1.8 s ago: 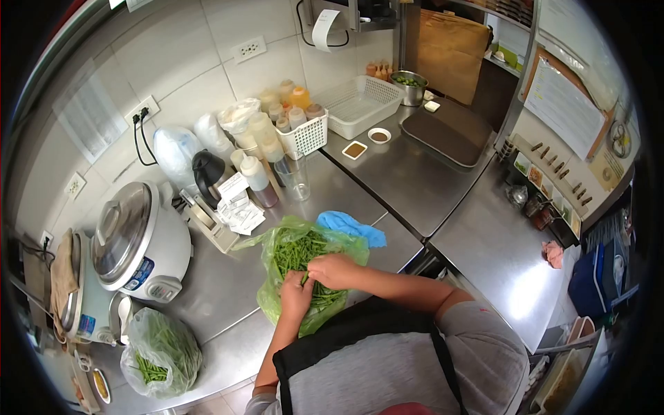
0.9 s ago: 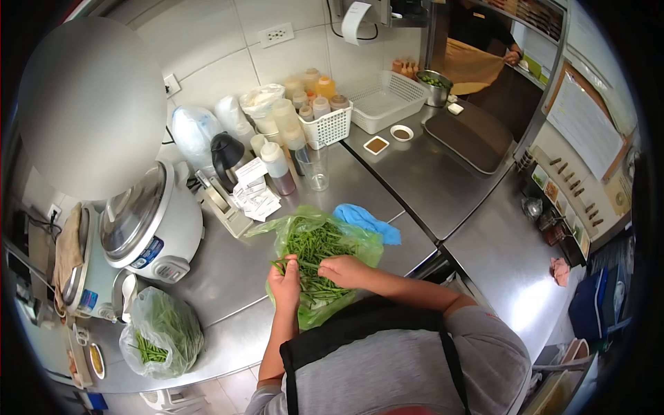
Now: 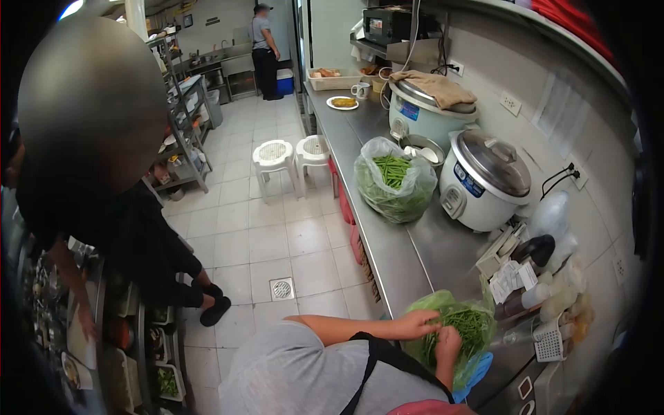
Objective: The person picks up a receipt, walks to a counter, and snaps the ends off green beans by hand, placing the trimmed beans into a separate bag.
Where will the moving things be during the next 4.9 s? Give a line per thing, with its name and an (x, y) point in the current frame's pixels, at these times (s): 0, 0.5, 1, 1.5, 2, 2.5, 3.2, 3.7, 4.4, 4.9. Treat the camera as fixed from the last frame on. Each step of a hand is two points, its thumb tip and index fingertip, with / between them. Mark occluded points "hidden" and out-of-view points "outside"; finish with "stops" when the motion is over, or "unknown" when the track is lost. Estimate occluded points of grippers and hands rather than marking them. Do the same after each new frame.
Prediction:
green plastic bag of green beans: (456, 330) (456, 330) (456, 330) (456, 330) (456, 330) (456, 330) (450, 350) (459, 350) stops
small handful of green beans: (434, 323) (443, 278) hidden hidden hidden hidden hidden hidden hidden hidden
left hand: (437, 328)/(436, 323) (447, 288)/(442, 290) (441, 197)/(437, 197) (421, 184)/(418, 181) (407, 174)/(404, 169) (424, 154)/(421, 140) (464, 344)/(476, 326) (467, 354)/(481, 338) (469, 294)/(475, 287) (464, 349)/(466, 340)
right hand: (443, 330)/(442, 334) (459, 360)/(468, 354) (451, 386)/(458, 383) (452, 363)/(460, 358) (448, 370)/(455, 366) (466, 395)/(474, 391) (461, 413)/(469, 413) (467, 381)/(484, 377) (474, 395)/(481, 390) (480, 395)/(488, 392)

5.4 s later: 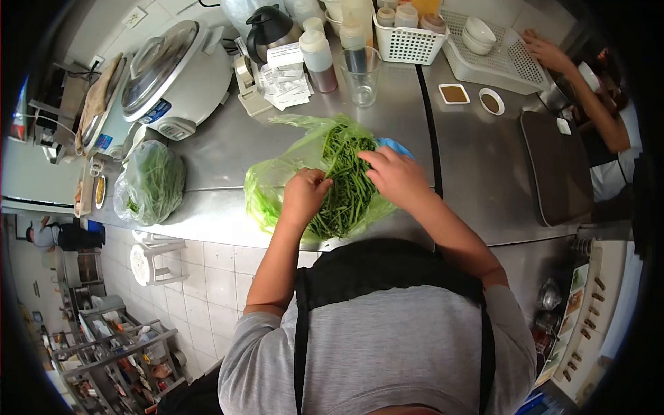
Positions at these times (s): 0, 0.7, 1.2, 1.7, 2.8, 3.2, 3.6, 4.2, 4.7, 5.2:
handful of green beans: hidden (332, 164) (314, 163) (304, 178) (326, 203) (307, 194) (309, 192) (311, 190) (319, 185) (315, 179)
left hand: (328, 181)/(323, 181) (342, 169)/(338, 170) (317, 156)/(319, 158) (299, 175)/(309, 175) (341, 196)/(335, 200) (316, 204)/(305, 206) (318, 204)/(299, 197) (316, 203)/(308, 200) (327, 196)/(325, 189) (320, 184)/(318, 183)
right hand: (369, 173)/(365, 157) (360, 153)/(362, 153) (348, 178)/(350, 176) (349, 166)/(354, 166) (341, 191)/(345, 191) (343, 181)/(348, 176) (349, 189)/(352, 177) (347, 199)/(350, 191) (348, 189)/(348, 182) (348, 177)/(349, 166)

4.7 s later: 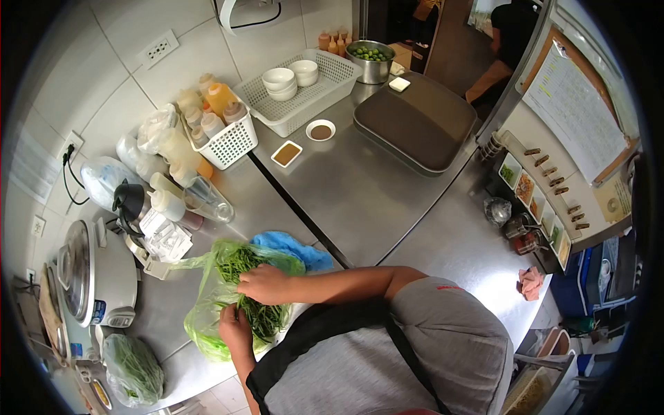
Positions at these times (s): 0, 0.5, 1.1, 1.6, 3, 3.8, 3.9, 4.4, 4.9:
handful of green beans: (229, 306) (224, 305) (222, 302) (231, 295) (220, 304) (214, 304) (222, 299) (218, 319) (230, 317)
left hand: (240, 310)/(236, 307) (228, 306)/(228, 306) (227, 303)/(234, 304) (238, 298)/(242, 300) (228, 302)/(232, 302) (225, 304)/(222, 294) (234, 301)/(235, 294) (226, 319)/(225, 324) (243, 321)/(237, 325)
right hand: (249, 296)/(246, 291) (240, 289)/(236, 280) (239, 299)/(240, 295) (238, 293)/(234, 289) (236, 279)/(237, 276) (232, 294)/(230, 290) (232, 298)/(228, 293) (249, 285)/(246, 282) (248, 297)/(241, 292)

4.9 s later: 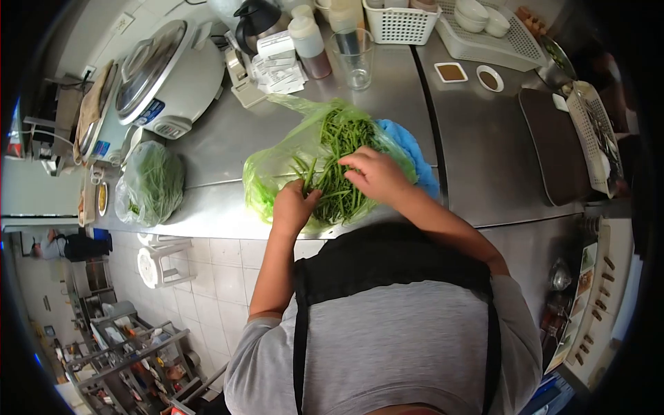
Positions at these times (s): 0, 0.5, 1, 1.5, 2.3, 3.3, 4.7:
handful of green beans: (306, 182) (314, 176) (296, 159) (298, 163) (286, 169) (320, 179) (320, 169)
left hand: (318, 192)/(306, 193) (326, 184)/(314, 182) (311, 164)/(310, 163) (314, 163)/(311, 163) (284, 157)/(295, 159) (332, 183)/(337, 178) (334, 167)/(344, 167)
right hand: (350, 172)/(346, 163) (347, 180)/(354, 178) (346, 163)/(347, 161) (341, 159)/(345, 162) (323, 199)/(328, 194) (336, 202)/(340, 199) (387, 148)/(399, 151)

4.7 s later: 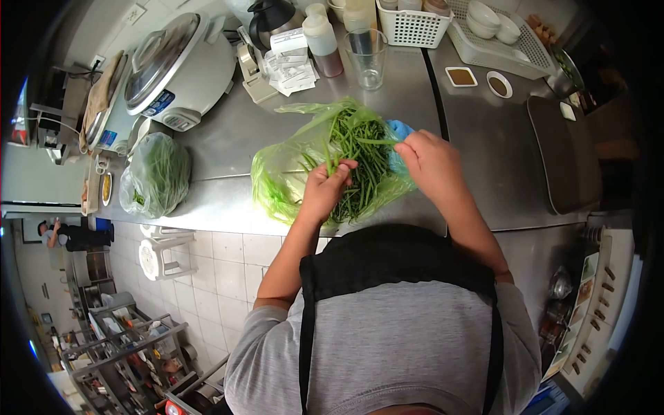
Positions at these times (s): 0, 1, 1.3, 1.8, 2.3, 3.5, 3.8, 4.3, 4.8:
handful of green beans: (330, 166) (320, 171) (323, 175) (328, 174) (295, 176) (305, 178) (299, 200) (286, 205) (274, 204)
left hand: (345, 165)/(354, 165) (331, 177)/(333, 178) (330, 181)/(329, 181) (341, 184)/(343, 186) (310, 179)/(311, 180) (311, 186)/(304, 177) (305, 213)/(300, 208) (293, 214)/(288, 213) (280, 211)/(276, 206)
right hand: (398, 148)/(410, 152) (369, 160)/(371, 154) (361, 166)/(369, 161) (346, 168)/(349, 172) (378, 162)/(379, 163) (436, 169)/(434, 167) (354, 136)/(351, 131) (336, 103)/(342, 89) (402, 112)/(404, 102)

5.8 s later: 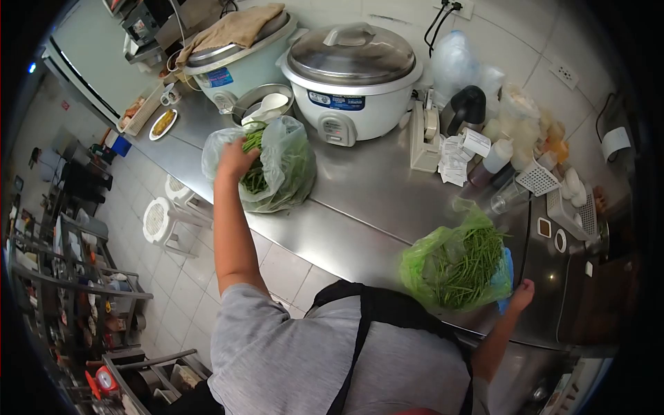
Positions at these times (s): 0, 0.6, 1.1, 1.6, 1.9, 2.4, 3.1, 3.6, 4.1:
single green bean: hidden hidden hidden hidden hidden hidden hidden (533, 262) (527, 282)
left hand: (254, 153)/(244, 139) (245, 134)/(241, 125) (256, 132)/(253, 119) (242, 146)/(240, 147) (242, 144)/(238, 128) (226, 116)/(222, 109) (455, 241)/(460, 224) (448, 238)/(448, 233) (449, 234)/(447, 231)
right hand: (524, 284)/(525, 280) (487, 265)/(486, 264) (480, 268)/(481, 266) (475, 262)/(475, 257) (474, 268)/(475, 261) (476, 274)/(478, 269) (513, 252)/(514, 249) (531, 273)/(533, 273) (523, 293)/(523, 294)

